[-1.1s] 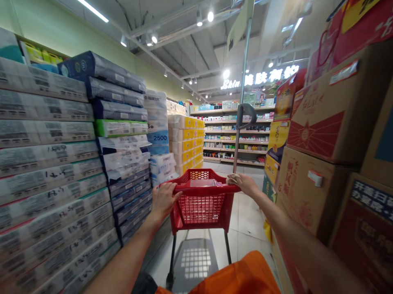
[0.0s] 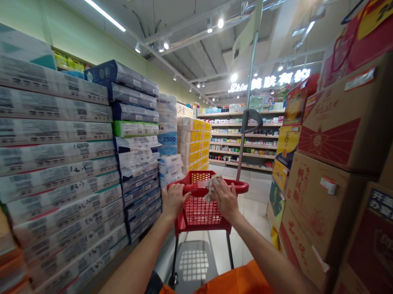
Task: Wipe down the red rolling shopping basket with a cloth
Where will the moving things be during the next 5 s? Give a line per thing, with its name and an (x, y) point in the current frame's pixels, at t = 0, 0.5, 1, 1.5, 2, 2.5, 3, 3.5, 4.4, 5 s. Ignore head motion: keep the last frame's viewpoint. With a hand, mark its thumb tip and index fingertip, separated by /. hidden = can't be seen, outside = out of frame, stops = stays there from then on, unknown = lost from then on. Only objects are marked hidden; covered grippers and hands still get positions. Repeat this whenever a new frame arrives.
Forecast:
red rolling shopping basket: (201, 204) (202, 204) (200, 204) (200, 206) (199, 206) (196, 206) (193, 207) (190, 206) stops
crumpled whitish cloth: (213, 186) (221, 185) (235, 186) (235, 190) (233, 186) (229, 186) (228, 204) (217, 222) (188, 225) (152, 232)
left hand: (189, 191)/(185, 186) (213, 205)/(212, 190) (227, 205)/(220, 190) (209, 212)/(208, 194) (188, 217)/(187, 199) (184, 222)/(185, 203) (193, 228)/(194, 208) (201, 240)/(202, 217) (164, 246)/(165, 223) unknown
right hand: (215, 191)/(211, 184) (224, 187)/(219, 182) (239, 190)/(232, 186) (238, 193)/(232, 188) (233, 189)/(230, 184) (231, 190)/(228, 186) (232, 214)/(226, 209) (220, 226)/(212, 222) (187, 229)/(180, 225) (152, 235)/(148, 231)

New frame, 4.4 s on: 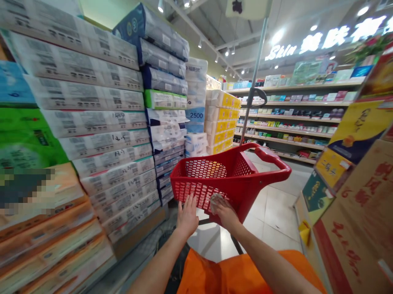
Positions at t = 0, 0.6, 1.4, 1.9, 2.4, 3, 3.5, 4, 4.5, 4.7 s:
red rolling shopping basket: (218, 184) (217, 184) (217, 184) (218, 183) (219, 182) (221, 184) (231, 187) (239, 192) (241, 192) (244, 192)
crumpled whitish cloth: (217, 203) (182, 202) (215, 205) (230, 193) (261, 175) (260, 171) (269, 174) (257, 182) (248, 184) (242, 182)
right hand: (215, 206)/(208, 201) (182, 204)/(178, 200) (214, 207)/(209, 201) (234, 202)/(226, 195) (264, 191)/(257, 182) (264, 170)/(258, 168) (273, 179)/(269, 171) (258, 182)/(254, 180) (253, 190)/(248, 180) (245, 195)/(241, 178)

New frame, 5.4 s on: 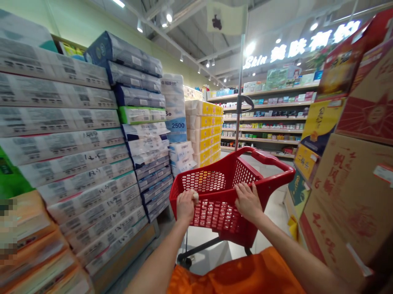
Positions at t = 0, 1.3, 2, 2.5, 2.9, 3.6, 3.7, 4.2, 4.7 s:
red rolling shopping basket: (221, 198) (215, 201) (218, 200) (222, 203) (207, 201) (211, 202) stops
crumpled whitish cloth: (194, 197) (187, 200) (208, 201) (226, 200) (241, 192) (201, 202) (201, 202) (179, 204) (168, 203)
left hand: (191, 199)/(195, 192) (183, 203)/(187, 194) (203, 201)/(207, 193) (221, 200)/(224, 192) (234, 195)/(238, 187) (194, 204)/(202, 195) (196, 204)/(202, 196) (177, 207)/(181, 198) (167, 207)/(171, 199)
right hand: (238, 196)/(234, 186) (242, 195)/(237, 184) (253, 191)/(249, 183) (252, 193)/(247, 181) (255, 186)/(250, 177) (255, 185)/(252, 181) stops

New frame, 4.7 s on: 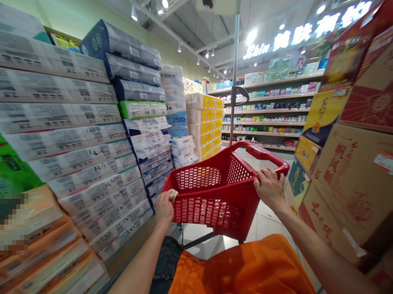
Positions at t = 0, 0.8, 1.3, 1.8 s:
crumpled whitish cloth: (173, 195) (199, 192) (205, 190) (213, 190)
left hand: (171, 199)/(175, 191) (192, 197)/(196, 189) (198, 196)/(202, 187) (206, 194)/(210, 186)
right hand: (256, 177)/(255, 171) (256, 178)/(255, 172) (256, 178)/(255, 172) (249, 181)/(247, 173)

